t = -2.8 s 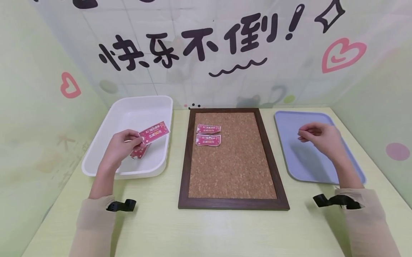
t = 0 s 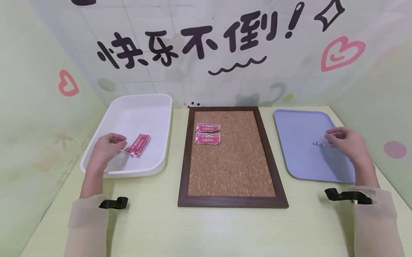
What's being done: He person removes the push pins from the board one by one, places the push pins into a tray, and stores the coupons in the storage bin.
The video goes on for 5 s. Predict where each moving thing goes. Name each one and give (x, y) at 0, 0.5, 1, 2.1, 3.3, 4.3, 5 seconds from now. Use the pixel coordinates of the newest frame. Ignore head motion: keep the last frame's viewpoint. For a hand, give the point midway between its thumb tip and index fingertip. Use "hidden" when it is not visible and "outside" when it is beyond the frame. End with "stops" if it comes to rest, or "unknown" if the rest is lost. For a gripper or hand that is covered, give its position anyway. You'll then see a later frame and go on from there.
left hand: (125, 140) (133, 136) (149, 134) (179, 135) (192, 131) (199, 132) (199, 134)
right hand: (330, 134) (318, 130) (309, 126) (271, 124) (219, 133) (211, 136) (209, 135)

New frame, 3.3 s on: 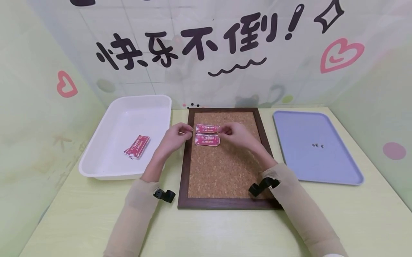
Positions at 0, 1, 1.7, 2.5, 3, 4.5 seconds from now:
small metal push pin: (209, 137) (209, 137) (209, 137) (209, 137) (209, 136) (226, 129)
left hand: (192, 132) (199, 133) (198, 135) (199, 139) (198, 140) (199, 136)
right hand: (219, 134) (211, 137) (209, 137) (210, 137) (209, 137) (229, 131)

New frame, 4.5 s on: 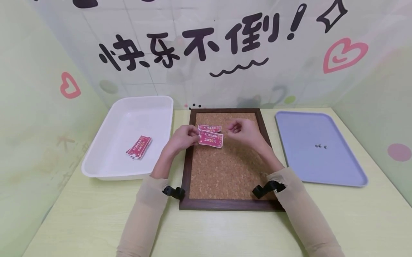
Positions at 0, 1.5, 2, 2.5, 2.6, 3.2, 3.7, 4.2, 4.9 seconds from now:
pink coupon: (210, 139) (187, 131) (174, 131) (162, 130) (160, 130) (147, 135) (141, 138) (141, 141) (141, 146)
small metal push pin: (227, 129) (271, 126) (284, 128) (305, 130) (310, 131) (327, 138) (333, 142) (330, 147) (329, 146)
left hand: (200, 136) (176, 132) (162, 133) (149, 133) (147, 133) (135, 138) (131, 140) (129, 145) (128, 146)
right hand: (230, 132) (273, 127) (287, 127) (309, 129) (314, 129) (331, 137) (339, 142) (337, 147) (337, 145)

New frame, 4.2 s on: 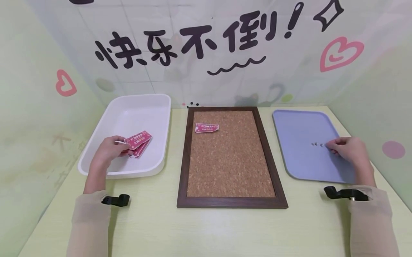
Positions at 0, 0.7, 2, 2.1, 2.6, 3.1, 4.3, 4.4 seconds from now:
left hand: (126, 144) (125, 144) (139, 133) (143, 133) (160, 132) (171, 131) (188, 125) (189, 125)
right hand: (333, 145) (334, 143) (297, 127) (293, 126) (279, 127) (261, 125) (217, 127) (215, 126)

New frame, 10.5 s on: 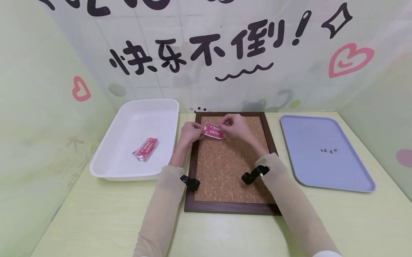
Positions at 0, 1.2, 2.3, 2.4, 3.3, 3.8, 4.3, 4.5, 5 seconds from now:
pink coupon: (215, 131) (199, 125) (168, 127) (164, 128) (149, 135) (150, 141) (148, 144) stops
small metal push pin: (221, 126) (245, 128) (294, 132) (301, 134) (324, 149) (326, 152) stops
left hand: (204, 130) (186, 124) (156, 133) (152, 136) (139, 143) (140, 148) (138, 152) stops
right hand: (221, 126) (247, 128) (297, 132) (304, 133) (329, 149) (332, 154) stops

